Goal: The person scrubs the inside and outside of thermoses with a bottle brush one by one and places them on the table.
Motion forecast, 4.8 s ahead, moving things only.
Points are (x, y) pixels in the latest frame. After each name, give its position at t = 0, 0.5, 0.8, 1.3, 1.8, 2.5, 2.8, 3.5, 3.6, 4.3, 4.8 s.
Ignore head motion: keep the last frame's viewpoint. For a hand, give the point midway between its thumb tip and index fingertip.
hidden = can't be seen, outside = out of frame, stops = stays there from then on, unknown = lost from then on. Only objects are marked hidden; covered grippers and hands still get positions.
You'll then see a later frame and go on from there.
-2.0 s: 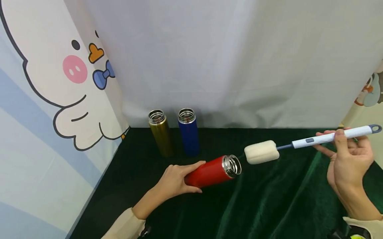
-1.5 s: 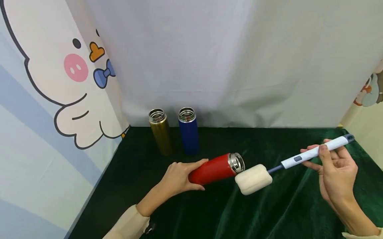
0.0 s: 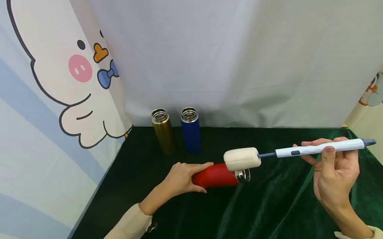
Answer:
red thermos: (219, 176) (218, 172) (216, 166) (213, 169) (216, 162) (220, 166) (223, 171) (224, 169) (225, 173) (219, 167) (226, 177)
sponge bottle brush: (293, 152) (302, 153) (301, 158) (285, 147) (263, 156) (261, 161) (261, 143) (261, 169) (259, 161) (261, 175) (257, 144)
left hand: (206, 173) (206, 171) (204, 168) (209, 170) (212, 164) (217, 165) (218, 170) (218, 166) (220, 169) (216, 164) (220, 172)
right hand: (318, 141) (322, 142) (322, 144) (308, 140) (283, 154) (278, 152) (279, 145) (272, 153) (273, 150) (271, 157) (273, 145)

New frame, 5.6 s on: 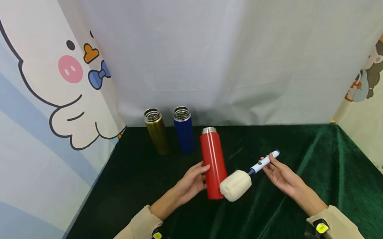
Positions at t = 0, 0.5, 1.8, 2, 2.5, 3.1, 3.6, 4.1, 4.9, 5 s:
red thermos: (214, 164) (219, 173) (213, 164) (212, 161) (219, 168) (213, 162) stops
sponge bottle brush: (251, 172) (249, 145) (248, 161) (254, 176) (248, 149) (251, 164) (253, 157) (245, 134) (246, 157) (246, 146)
right hand: (262, 153) (265, 146) (262, 152) (260, 156) (262, 143) (262, 151) (263, 144) (261, 134) (257, 142) (259, 138)

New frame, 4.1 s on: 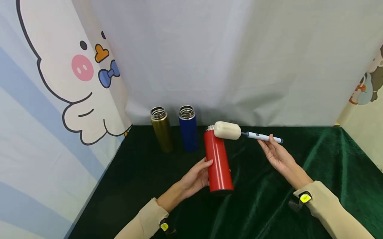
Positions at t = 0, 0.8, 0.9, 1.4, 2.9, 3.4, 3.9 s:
sponge bottle brush: (248, 134) (249, 156) (249, 146) (248, 143) (247, 129) (248, 156) (249, 149)
right hand: (264, 134) (260, 141) (262, 138) (264, 137) (261, 132) (263, 147) (262, 139)

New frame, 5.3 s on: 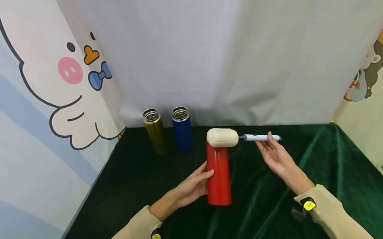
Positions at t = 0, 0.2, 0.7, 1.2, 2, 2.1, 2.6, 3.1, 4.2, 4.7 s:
red thermos: (218, 170) (216, 166) (214, 159) (215, 166) (216, 162) (218, 165) (218, 166) (214, 160) (215, 161) (221, 169)
sponge bottle brush: (244, 137) (244, 145) (252, 175) (246, 137) (250, 170) (248, 158) (248, 155) (249, 172) (258, 170) (248, 139)
right hand: (261, 133) (260, 139) (255, 150) (260, 137) (256, 149) (258, 145) (259, 146) (256, 149) (265, 146) (264, 138)

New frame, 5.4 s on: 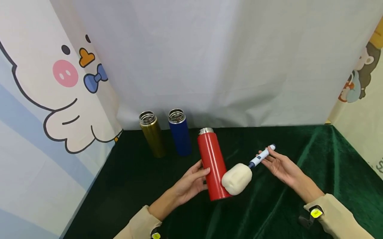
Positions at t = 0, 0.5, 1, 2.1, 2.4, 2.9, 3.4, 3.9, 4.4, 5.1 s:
red thermos: (214, 165) (217, 169) (207, 160) (209, 159) (210, 164) (213, 170) (214, 166) (217, 168) (212, 163) (210, 163)
sponge bottle brush: (251, 166) (244, 141) (251, 170) (253, 173) (248, 165) (245, 152) (249, 171) (246, 151) (252, 165) (247, 154)
right hand: (261, 146) (263, 141) (261, 148) (258, 149) (255, 145) (256, 146) (254, 152) (256, 149) (255, 152) (259, 150)

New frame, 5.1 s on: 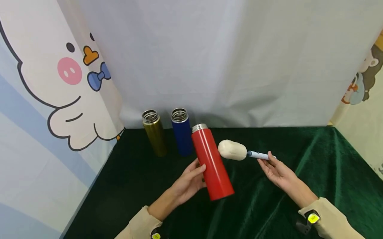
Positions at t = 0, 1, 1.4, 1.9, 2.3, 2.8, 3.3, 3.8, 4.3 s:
red thermos: (212, 163) (204, 160) (203, 163) (201, 163) (199, 159) (209, 146) (214, 134) (216, 135) (217, 136)
sponge bottle brush: (249, 154) (250, 175) (248, 176) (251, 178) (256, 179) (257, 173) (255, 166) stops
left hand: (205, 157) (196, 154) (194, 156) (194, 157) (192, 154) (204, 144) (209, 134) stops
right hand: (261, 150) (262, 151) (259, 152) (260, 154) (259, 152) (251, 144) (244, 136) stops

